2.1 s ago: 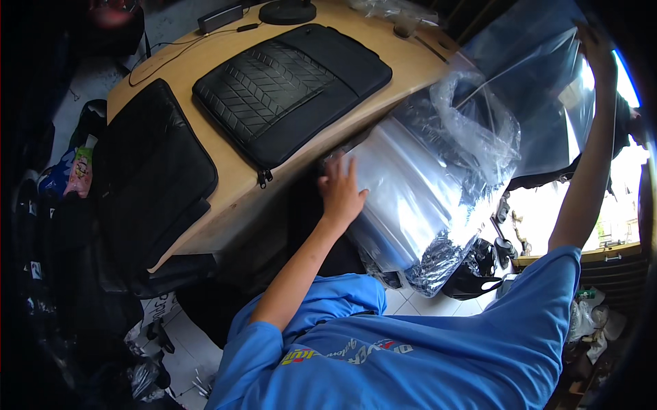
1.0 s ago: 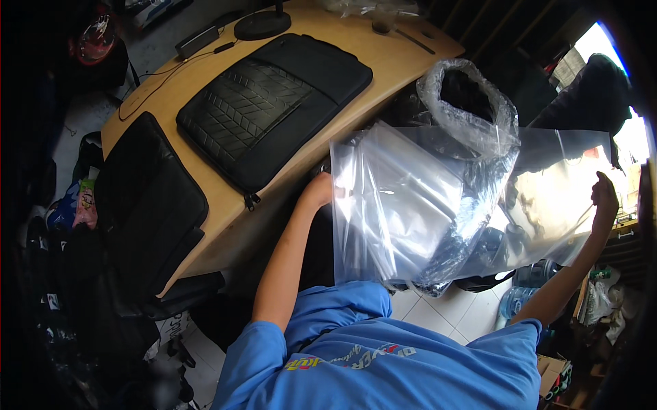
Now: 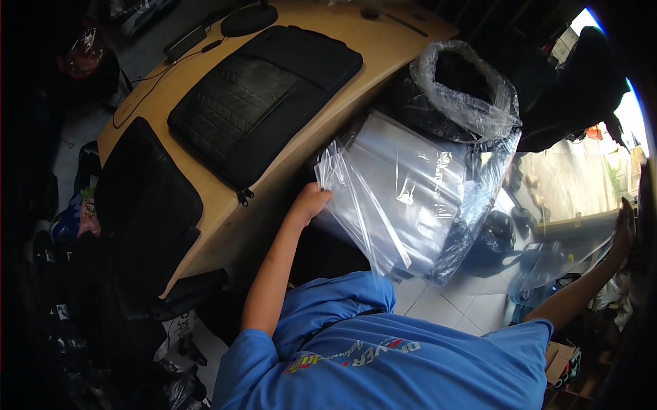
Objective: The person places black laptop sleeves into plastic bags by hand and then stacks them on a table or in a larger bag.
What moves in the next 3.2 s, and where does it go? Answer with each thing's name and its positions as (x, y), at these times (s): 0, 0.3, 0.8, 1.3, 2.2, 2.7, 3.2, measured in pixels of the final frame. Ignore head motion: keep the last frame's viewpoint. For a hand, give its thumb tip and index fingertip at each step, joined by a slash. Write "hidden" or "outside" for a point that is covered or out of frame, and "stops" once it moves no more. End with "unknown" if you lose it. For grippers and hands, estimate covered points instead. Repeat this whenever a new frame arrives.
clear plastic bag: (472, 220) (469, 217) (467, 219) (476, 194) (415, 178) (422, 158) (414, 160)
left hand: (332, 192)/(335, 190) (321, 191)/(327, 185) (334, 183)/(332, 181) (398, 83)/(396, 87) (385, 99)/(379, 90) (374, 108)/(369, 96) (356, 147)/(343, 138)
right hand: (626, 205)/(625, 196) (622, 202)/(621, 192) (618, 209)/(616, 199) (621, 245)/(619, 239) (388, 230)/(400, 186) (404, 171)/(405, 142) (402, 176)/(404, 151)

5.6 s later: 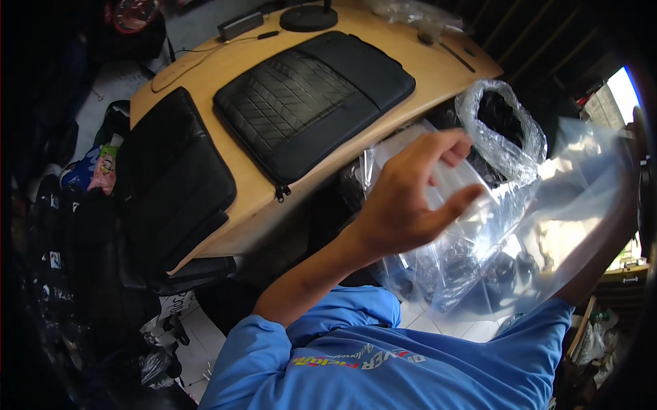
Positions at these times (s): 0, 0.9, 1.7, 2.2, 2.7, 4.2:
clear plastic bag: hidden (108, 134) (98, 60) (206, 79) (244, 97) (234, 115)
black chevron-patterned laptop sleeve: (310, 100) (310, 100) (310, 100) (310, 100) (310, 100) (335, 103)

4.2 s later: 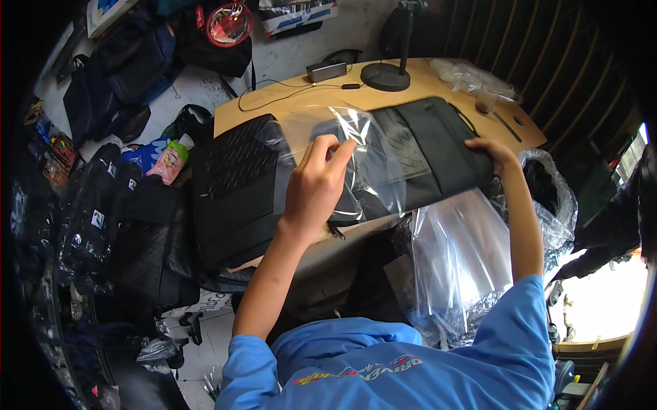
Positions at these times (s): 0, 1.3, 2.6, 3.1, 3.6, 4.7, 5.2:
clear plastic bag: (334, 154) (291, 35) (386, 147) (376, 143) (380, 149) stops
black chevron-patterned laptop sleeve: (402, 159) (513, 179) (466, 238) (448, 246) (458, 243) stops
left hand: (342, 155)/(350, 141) outside (427, 186)/(429, 181) (412, 190)/(418, 179) (382, 199)/(380, 192) (362, 200)/(366, 192) (362, 197)/(361, 191)
right hand: (468, 141)/(461, 140) (584, 210)/(579, 196) (519, 273)/(513, 263) (494, 301)/(490, 288) (501, 302)/(492, 293) (490, 302)/(483, 295) (484, 306)/(477, 296)

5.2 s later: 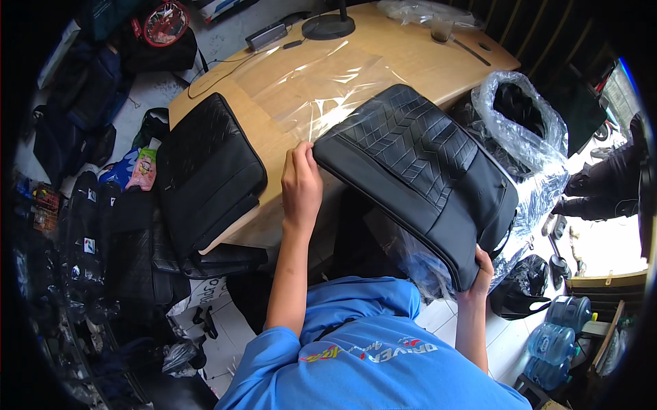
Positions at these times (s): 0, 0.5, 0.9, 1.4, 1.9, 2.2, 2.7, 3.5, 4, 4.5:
clear plastic bag: (318, 92) (314, 96) (314, 88) (324, 87) (318, 91) (318, 82) (315, 85) (308, 72) (290, 67) (288, 68)
black chevron-patterned laptop sleeve: (426, 174) (423, 175) (427, 179) (440, 171) (434, 165) (424, 153) (417, 153) (422, 140) (430, 120) (434, 114)
left hand: (310, 147)/(308, 141) (331, 163)/(336, 147) (391, 95)/(392, 88) (444, 63)/(423, 71) (379, 52)/(375, 49) (312, 115)/(317, 115) (343, 121)/(348, 120) (315, 113)/(335, 104) (376, 89)/(365, 75) (381, 86)/(369, 72)
right hand: (477, 245)/(468, 235) (472, 243)/(461, 231) (473, 245)/(467, 230) (484, 239)/(485, 217) (488, 223)/(477, 210) (481, 220)/(469, 207) (466, 214)/(453, 203) (484, 209)/(471, 198) (492, 203)/(479, 192) (497, 200)/(485, 177)

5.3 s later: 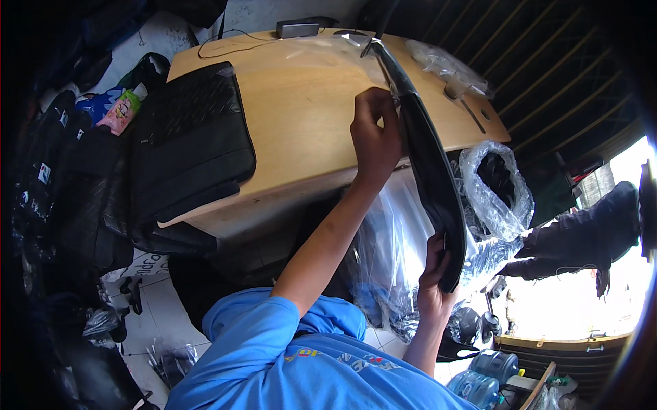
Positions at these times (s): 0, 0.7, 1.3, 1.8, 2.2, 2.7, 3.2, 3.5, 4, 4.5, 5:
clear plastic bag: (323, 64) (316, 67) (312, 68) (314, 70) (320, 81) (325, 106) (335, 111) (333, 116) (328, 121) (342, 116) (344, 109)
black chevron-patterned laptop sleeve: (429, 159) (420, 159) (413, 161) (404, 161) (398, 174) (396, 204) (402, 210) (389, 207) (386, 204) (394, 205) (403, 193)
left hand: (391, 98)/(387, 90) (390, 97)/(382, 86) (382, 96)/(366, 83) (346, 92)/(341, 88) (333, 123)/(328, 118) (328, 149)/(333, 147) (343, 163)/(352, 165) (341, 170)/(344, 169) (341, 180)/(344, 179) (393, 154)/(392, 135) (444, 128)/(423, 126)
right hand: (453, 251)/(446, 231) (443, 254)/(438, 232) (445, 247)/(433, 236) (441, 241)/(426, 228) (434, 242)/(424, 228) (435, 272)/(421, 257) (441, 278)/(428, 262) (422, 276)/(419, 262) (413, 274)/(412, 259) (421, 271)/(424, 254) (423, 266)/(428, 243)

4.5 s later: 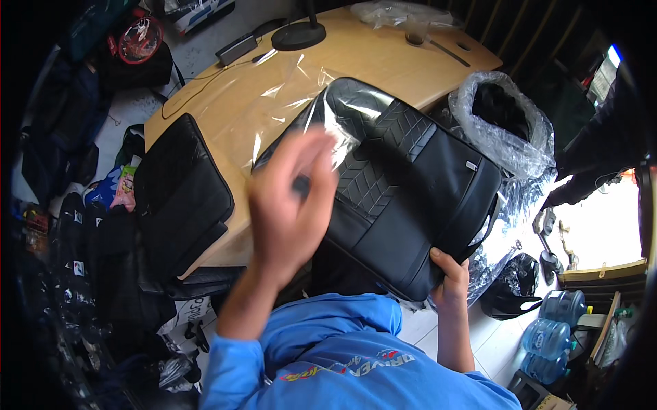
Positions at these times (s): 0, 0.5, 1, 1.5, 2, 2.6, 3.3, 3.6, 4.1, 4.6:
clear plastic bag: (293, 118) (296, 108) (294, 103) (286, 116) (295, 126) (290, 136) (272, 149) (268, 146) (253, 135) (259, 144)
black chevron-patterned laptop sleeve: (385, 184) (389, 168) (367, 160) (353, 164) (341, 156) (304, 147) (280, 152) (277, 149) (268, 138) (263, 146)
left hand: (330, 145)/(325, 123) (408, 80)/(387, 87) (402, 76)/(401, 76) (298, 152)/(311, 151) (311, 163)/(321, 163) (325, 194)/(331, 183) (307, 206)/(316, 201) (297, 210)/(294, 192) (240, 194)/(232, 181) (210, 192)/(204, 187)
right hand: (435, 248)/(436, 227) (434, 243)/(436, 213) (419, 221)/(416, 203) (405, 222)/(398, 207) (391, 197)/(393, 179) (370, 175)/(365, 183) (332, 183)/(323, 199) (319, 176)/(320, 202) (302, 195)/(328, 201) (372, 164)/(375, 163)

